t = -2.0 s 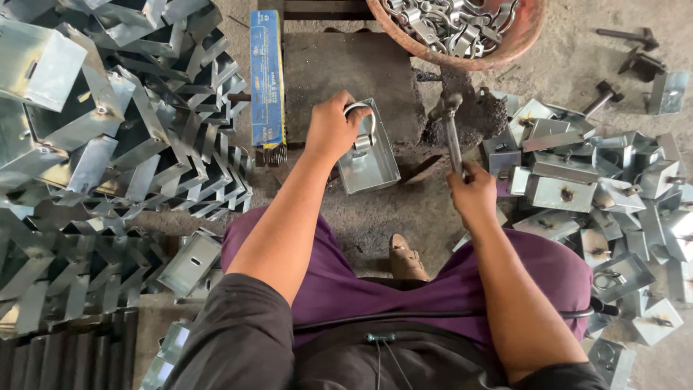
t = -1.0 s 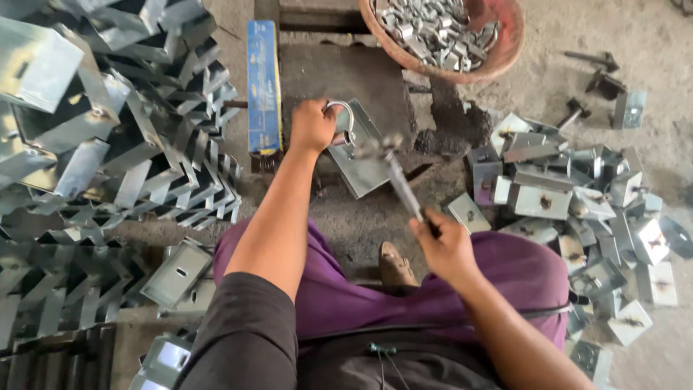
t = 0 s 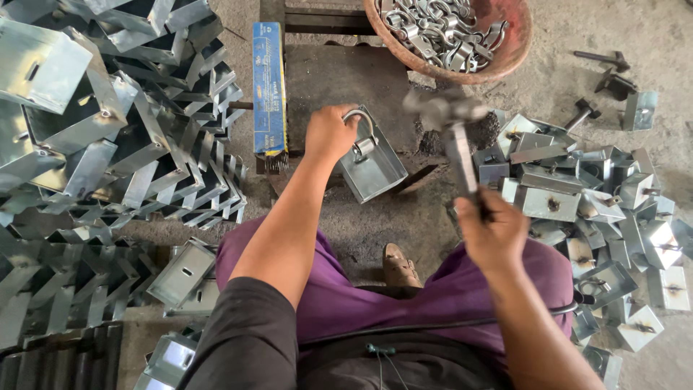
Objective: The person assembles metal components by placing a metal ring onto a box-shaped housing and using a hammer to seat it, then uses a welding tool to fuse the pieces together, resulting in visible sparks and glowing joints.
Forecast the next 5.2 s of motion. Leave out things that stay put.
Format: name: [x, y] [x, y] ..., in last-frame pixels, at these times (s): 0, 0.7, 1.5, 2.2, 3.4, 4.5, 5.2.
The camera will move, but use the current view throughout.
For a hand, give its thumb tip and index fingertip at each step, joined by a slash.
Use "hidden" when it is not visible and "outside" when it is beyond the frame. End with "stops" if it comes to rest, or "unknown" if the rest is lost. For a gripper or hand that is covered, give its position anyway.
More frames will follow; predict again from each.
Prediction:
ball-peen hammer: [459, 154] [419, 179] [433, 172] [480, 143] [489, 161] stops
galvanized metal box housing: [370, 157] [368, 157] [367, 167] [348, 101] [349, 106] [355, 106] [357, 103]
metal ring with hinged tab: [361, 131] [356, 137] [355, 148] [348, 93] [344, 95] [354, 97] [354, 93]
welding electrode holder with cable: [585, 299] [585, 299] [585, 299] [585, 299] [567, 262] [467, 157] [441, 159]
left hand: [358, 117]/[358, 106] [352, 124]/[353, 112] [350, 134]/[341, 126] [355, 135]/[352, 117] [346, 96]/[342, 86] [346, 94]/[346, 87] [347, 89]/[346, 82]
right hand: [464, 201]/[464, 197] [421, 216]/[424, 214] [432, 202]/[442, 200] [468, 179]/[477, 157] [564, 272]/[572, 252] [449, 165]/[455, 147] [400, 176]/[426, 152]

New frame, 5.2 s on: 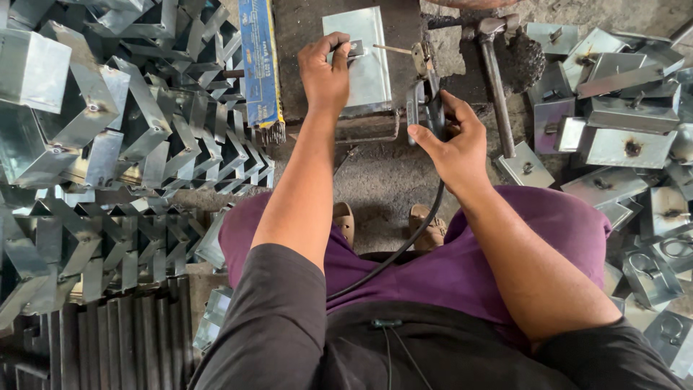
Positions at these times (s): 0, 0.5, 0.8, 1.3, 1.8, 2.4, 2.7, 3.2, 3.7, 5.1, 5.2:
galvanized metal box housing: [360, 58] [359, 58] [358, 57] [358, 56] [356, 53] [356, 53] [354, 61] [356, 77] [340, 89] [361, 86] [361, 84]
metal ring with hinged tab: [354, 49] [355, 49] [354, 49] hidden hidden hidden hidden [353, 69] [337, 77] [362, 80] [363, 77]
welding electrode holder with cable: [427, 97] [422, 101] [420, 101] [418, 102] [411, 103] [410, 104] [431, 96] [462, 98] [474, 108] [452, 101] [447, 100]
left hand: [348, 46]/[345, 39] [348, 47]/[346, 40] [348, 45]/[346, 40] [344, 44]/[345, 39] [343, 37]/[343, 37] [333, 39]/[334, 32] [341, 45]/[342, 42] [330, 74]/[314, 62] [371, 125]/[315, 106] [322, 137]/[309, 66] [323, 135]/[308, 62]
right hand: [411, 127]/[440, 94] [406, 132]/[434, 98] [403, 133]/[432, 98] [400, 136]/[427, 98] [393, 143]/[426, 98] [392, 140]/[426, 96] [411, 128]/[444, 87] [444, 115]/[467, 82] [474, 105]/[478, 88] [423, 130]/[450, 87] [420, 130]/[445, 88]

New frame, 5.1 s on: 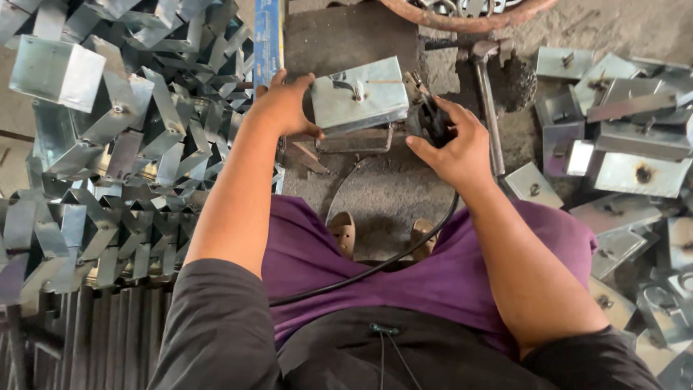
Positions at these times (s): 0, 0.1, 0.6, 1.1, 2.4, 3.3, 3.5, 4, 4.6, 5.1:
galvanized metal box housing: [358, 96] [358, 94] [359, 91] [361, 84] [364, 84] [344, 101] stops
welding electrode holder with cable: [429, 114] [424, 113] [419, 113] [421, 113] [423, 115] [397, 134] [346, 155] [350, 146] stops
left hand: [319, 145]/[310, 77] [320, 143]/[309, 73] [321, 137]/[308, 67] [319, 130]/[310, 61] [323, 128]/[314, 61] [390, 203]/[382, 182] [397, 204]/[392, 187] [392, 204]/[393, 186] [398, 204]/[395, 187] [399, 205]/[397, 188]
right hand: [411, 141]/[439, 98] [407, 141]/[434, 99] [405, 137]/[428, 100] [406, 137]/[427, 99] [408, 141]/[433, 102] [404, 147]/[405, 110] [362, 176]/[358, 140] [359, 167]/[358, 135] [362, 164]/[364, 133] [364, 166]/[364, 135]

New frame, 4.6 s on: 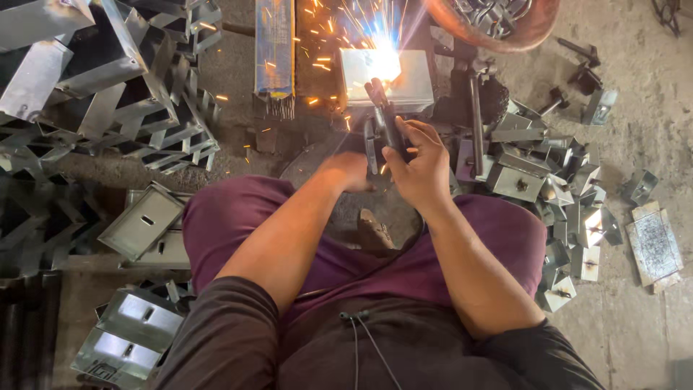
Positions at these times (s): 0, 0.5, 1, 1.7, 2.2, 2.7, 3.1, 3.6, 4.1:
galvanized metal box housing: [387, 78] [387, 78] [387, 78] [387, 78] [361, 69] [385, 1] [448, 98] [545, 253] [545, 253]
metal ring with hinged tab: hidden hidden hidden hidden [350, 61] outside [442, 120] [546, 248] [546, 248]
welding electrode holder with cable: [384, 125] [385, 126] [386, 125] [392, 117] [536, 166] [479, 239] [469, 224] [488, 242] hidden
left hand: [372, 193]/[368, 174] [375, 194]/[369, 176] [374, 192]/[367, 176] [373, 190]/[365, 174] [338, 93]/[326, 47] [361, 44]/outside [500, 163]/[569, 122] [420, 131]/[432, 95] outside
right hand: [388, 150]/[397, 118] [388, 153]/[397, 120] [389, 151]/[397, 120] [394, 149]/[413, 108] [578, 172]/[534, 162] [505, 242]/[484, 241] [487, 239]/[473, 246] [538, 248]/[527, 253] [511, 97]/[501, 116]

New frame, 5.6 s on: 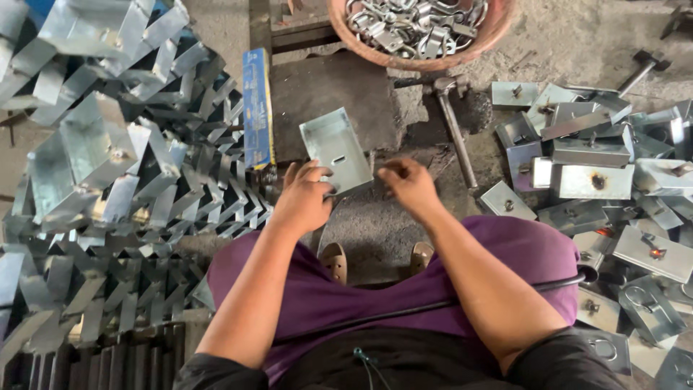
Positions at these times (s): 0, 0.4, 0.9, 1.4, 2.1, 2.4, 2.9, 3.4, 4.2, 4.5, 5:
ball-peen hammer: [455, 130] [455, 130] [455, 130] [455, 130] [455, 130] [455, 130] [441, 128] [406, 121] [391, 151] [524, 267] [420, 153]
galvanized metal box housing: [337, 152] [340, 167] [334, 140] [325, 176] [325, 176] [325, 176] [330, 183] [333, 185] [342, 186] [348, 183] [346, 192]
metal ring with hinged tab: hidden hidden hidden [392, 101] [343, 197] [333, 167] [318, 159] [321, 165] [328, 168] [331, 169] [333, 178]
left hand: [332, 199]/[331, 191] [408, 114]/[405, 97] [440, 58]/[419, 48] [381, 94]/[384, 78] [324, 170]/[339, 179] [312, 146]/[321, 150] [314, 142]/[309, 141] [315, 150]/[314, 147] [322, 155]/[318, 149] [319, 157]/[311, 149] [320, 161]/[313, 156]
right hand: [382, 172]/[384, 167] [364, 183]/[373, 167] [374, 178]/[383, 152] [394, 161]/[399, 147] [378, 198]/[367, 173] [362, 191]/[362, 178] [452, 157]/[455, 135] [423, 168]/[426, 169] [399, 210]/[410, 205] [435, 240]/[438, 215] [431, 188]/[441, 188]

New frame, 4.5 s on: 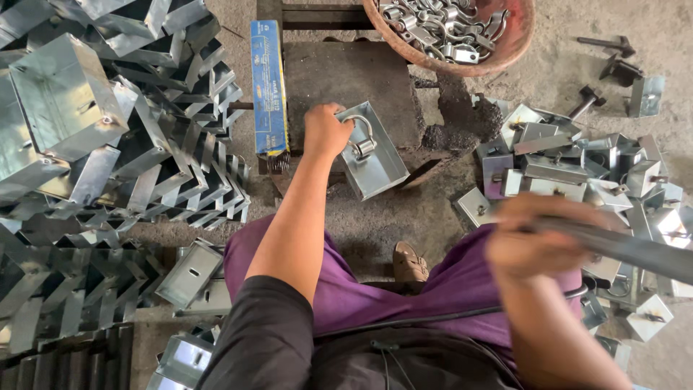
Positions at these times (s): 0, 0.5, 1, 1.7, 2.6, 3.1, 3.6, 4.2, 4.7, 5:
ball-peen hammer: [628, 249] [467, 138] [474, 130] [478, 146] stops
welding electrode holder with cable: [598, 284] [598, 284] [598, 284] [566, 265] [553, 141] [441, 143] [426, 141] [421, 141] stops
galvanized metal box housing: [371, 153] [375, 160] [361, 108] [360, 106] [362, 103] [363, 100] [364, 97] stops
metal ring with hinged tab: [358, 134] [367, 143] [364, 105] [354, 101] [358, 97] [361, 93] [362, 89] hidden hidden hidden
left hand: [350, 118]/[343, 108] [359, 122]/[352, 114] [359, 157]/[357, 141] [353, 99]/[350, 93] [353, 92]/[352, 87] [356, 89]/[354, 83] [355, 85]/[354, 80] stops
right hand: [515, 217]/[516, 194] [465, 175]/[471, 177] [475, 161]/[479, 144] [565, 250]/[576, 252] [577, 131]/[543, 124] [405, 160]/[438, 129] [386, 164]/[422, 130] [381, 163]/[416, 128] stops

